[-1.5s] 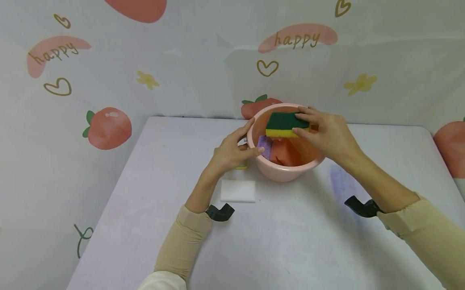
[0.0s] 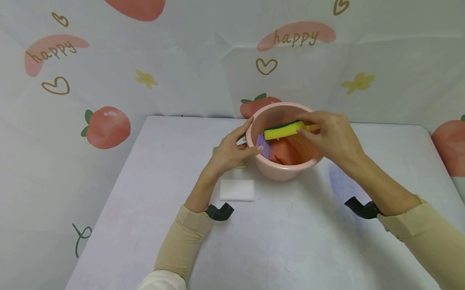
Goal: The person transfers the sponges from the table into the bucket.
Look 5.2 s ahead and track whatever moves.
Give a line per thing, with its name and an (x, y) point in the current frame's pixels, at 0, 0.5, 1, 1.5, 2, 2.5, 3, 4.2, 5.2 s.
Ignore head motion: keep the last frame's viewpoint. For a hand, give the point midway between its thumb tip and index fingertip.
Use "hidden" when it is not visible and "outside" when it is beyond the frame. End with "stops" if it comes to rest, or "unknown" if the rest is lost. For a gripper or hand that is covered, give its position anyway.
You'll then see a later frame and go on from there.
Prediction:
left hand: (255, 133) (256, 132) (257, 133) (250, 137) (238, 152) (231, 168) (228, 183) (231, 193) (231, 192)
right hand: (297, 125) (303, 124) (311, 125) (318, 126) (325, 132) (323, 138) stops

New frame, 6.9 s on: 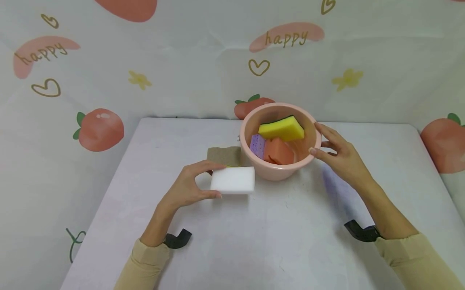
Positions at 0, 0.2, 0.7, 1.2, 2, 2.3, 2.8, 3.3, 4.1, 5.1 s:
white sponge block: (232, 180) (231, 177) (230, 168) (236, 157) (249, 140) (256, 137) (265, 135) (278, 134) (284, 137) (279, 143)
left hand: (220, 183) (219, 179) (217, 166) (222, 156) (235, 139) (242, 135) (252, 131) (265, 132) (275, 134) (276, 134)

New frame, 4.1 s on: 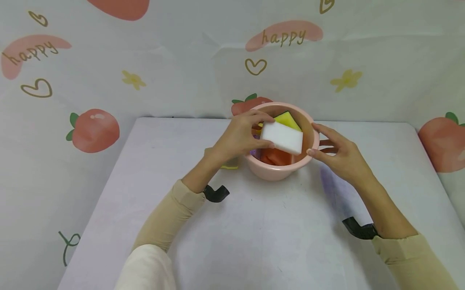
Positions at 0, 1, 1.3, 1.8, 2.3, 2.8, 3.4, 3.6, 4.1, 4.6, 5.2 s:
left hand: (272, 134) (273, 135) (274, 136) (260, 136) (243, 135) (232, 135) (219, 139) (217, 140) (212, 144) (214, 149) (214, 154)

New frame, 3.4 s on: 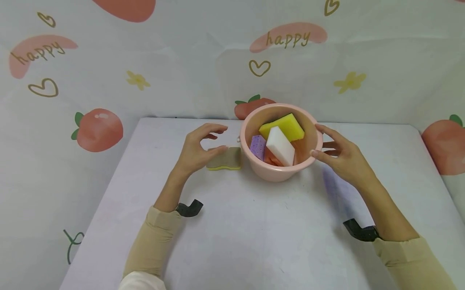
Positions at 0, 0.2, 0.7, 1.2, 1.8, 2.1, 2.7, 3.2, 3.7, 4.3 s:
yellow sponge with gray-brown scouring pad: (225, 160) (225, 160) (225, 160) (225, 160) (225, 160) (225, 159) (226, 158) (224, 156) (223, 153) (226, 149)
left hand: (223, 139) (221, 141) (216, 144) (217, 149) (218, 154) (218, 157) (218, 159) (216, 157) (213, 154) (209, 152)

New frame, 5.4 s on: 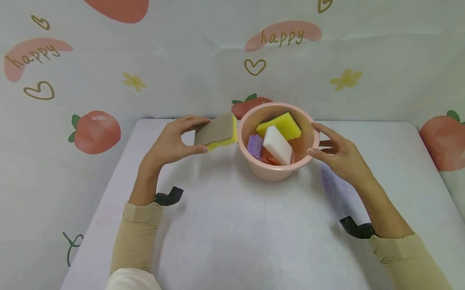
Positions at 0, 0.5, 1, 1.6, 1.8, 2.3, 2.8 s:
yellow sponge with gray-brown scouring pad: (216, 132) (227, 122) (244, 117) (263, 116) (269, 117) (275, 124) (266, 132)
left hand: (206, 136) (216, 127) (234, 122) (256, 119) (261, 120) (267, 126) (265, 126)

